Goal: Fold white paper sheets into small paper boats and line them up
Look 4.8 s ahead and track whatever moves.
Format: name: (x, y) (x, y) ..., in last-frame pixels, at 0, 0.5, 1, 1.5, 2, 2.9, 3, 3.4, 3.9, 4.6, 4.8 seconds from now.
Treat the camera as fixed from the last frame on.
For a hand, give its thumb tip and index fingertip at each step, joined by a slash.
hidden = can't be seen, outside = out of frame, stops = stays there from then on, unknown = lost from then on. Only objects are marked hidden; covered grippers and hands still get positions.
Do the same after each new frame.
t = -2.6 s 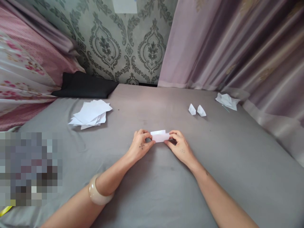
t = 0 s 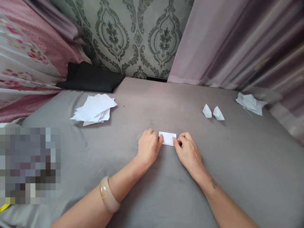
folded white paper sheet: (168, 139) (168, 139) (167, 139) (168, 140) (168, 140) (168, 137) (167, 136) (163, 138) (161, 137) stops
left hand: (161, 135)/(157, 142) (161, 135)/(159, 136) (159, 140)/(164, 140) (154, 142)/(164, 139) (162, 143)/(163, 141) (159, 140)/(159, 139) (158, 140)/(160, 140) (147, 141)/(153, 132) (158, 149)/(166, 151) (157, 149)/(159, 151) (158, 147)/(159, 149)
right hand: (174, 138)/(177, 147) (176, 138)/(178, 144) (176, 147)/(166, 141) (160, 157)/(160, 143) (171, 156)/(171, 145) (172, 144)/(176, 130) (173, 144)/(172, 134) (171, 148)/(164, 146) (172, 151)/(164, 152) (170, 148)/(165, 147) (170, 145)/(165, 145)

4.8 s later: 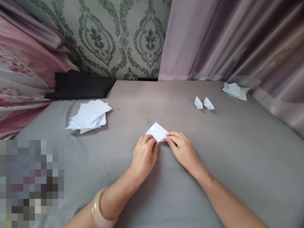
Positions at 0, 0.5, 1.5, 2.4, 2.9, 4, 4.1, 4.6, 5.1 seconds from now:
folded white paper sheet: (158, 132) (157, 132) (158, 132) (159, 132) (159, 132) (157, 137) (158, 139) (159, 139) (162, 137)
left hand: (157, 143)/(159, 144) (156, 141)/(157, 142) (156, 140)/(155, 142) (155, 139)/(158, 136) (156, 140)/(162, 138) (154, 142)/(153, 132) (157, 145)/(156, 133) (153, 152)/(160, 145) (162, 147)/(162, 147)
right hand: (168, 139)/(164, 140) (166, 135)/(167, 139) (166, 135)/(167, 139) (166, 136)/(169, 138) (167, 144)/(160, 138) (162, 142)/(158, 136) (163, 141)/(158, 137) (171, 145)/(160, 143) (174, 149)/(163, 149)

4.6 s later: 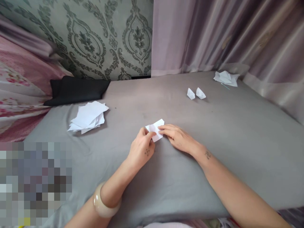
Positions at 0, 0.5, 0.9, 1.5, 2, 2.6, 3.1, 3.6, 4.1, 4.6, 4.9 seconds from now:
left hand: (150, 142)/(157, 136) (159, 136)/(159, 137) (157, 133)/(157, 134) (157, 131)/(155, 135) (153, 130)/(152, 133) (153, 130)/(152, 133) (152, 129)/(152, 132) (152, 129)/(151, 131) (169, 150)/(161, 136) (160, 146)/(156, 135) (150, 138)/(147, 130)
right hand: (168, 134)/(157, 134) (170, 137)/(160, 138) (174, 138)/(161, 139) (176, 137)/(160, 136) (172, 138)/(159, 138) (169, 136)/(159, 138) (168, 137)/(158, 138) (169, 137)/(159, 139) (169, 137)/(155, 134) (168, 138)/(155, 134) (167, 139)/(156, 136)

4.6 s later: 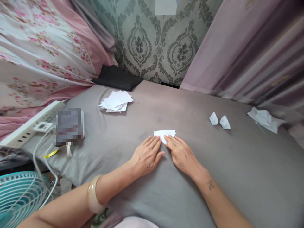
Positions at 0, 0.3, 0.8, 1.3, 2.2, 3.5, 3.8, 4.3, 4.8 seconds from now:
folded white paper sheet: (164, 135) (165, 135) (170, 136) (167, 138) stops
left hand: (163, 153)/(163, 141) (157, 141)/(157, 133) (163, 135)/(164, 135) (164, 137)/(165, 131) (161, 134)/(162, 129) (160, 131)/(163, 132) (165, 135)/(165, 135) (164, 134)/(164, 136) (162, 136)/(164, 138)
right hand: (174, 149)/(163, 140) (172, 150)/(163, 143) (168, 143)/(164, 144) (171, 142)/(174, 133) (172, 141)/(174, 134) (171, 141)/(172, 131) (170, 141)/(172, 133) (171, 138)/(172, 139) (174, 142)/(169, 140)

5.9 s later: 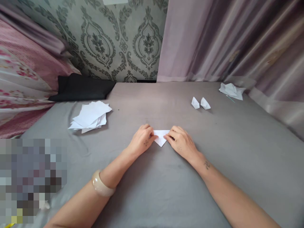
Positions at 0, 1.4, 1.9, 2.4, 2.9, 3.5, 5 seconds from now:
left hand: (156, 136)/(153, 137) (156, 136)/(155, 139) (154, 137)/(153, 139) (153, 135)/(152, 137) (153, 135)/(151, 138) (152, 135)/(153, 130) (164, 141)/(159, 139)
right hand: (166, 136)/(167, 139) (171, 138)/(166, 139) (170, 138)/(170, 141) (171, 136)/(173, 141) (171, 136)/(173, 142) (172, 137)/(176, 141) (181, 132)/(176, 137)

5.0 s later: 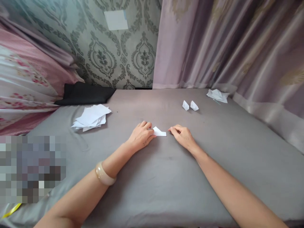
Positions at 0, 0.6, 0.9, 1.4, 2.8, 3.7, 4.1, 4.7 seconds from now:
folded white paper sheet: (158, 132) (160, 127) (164, 135) (161, 134) (162, 129) (162, 140) (160, 142) (157, 145)
left hand: (157, 135)/(153, 135) (157, 125)/(158, 130) (164, 133)/(163, 133) (160, 128)/(162, 129) (162, 129)/(166, 128) (161, 129)/(161, 132) (159, 130)/(159, 133) (160, 128)/(158, 136)
right hand: (171, 128)/(168, 132) (165, 131)/(163, 128) (165, 133)/(164, 135) (166, 135)/(164, 130) (164, 128)/(161, 130) (162, 130)/(161, 130) (163, 134)/(158, 131) (163, 140)/(158, 135)

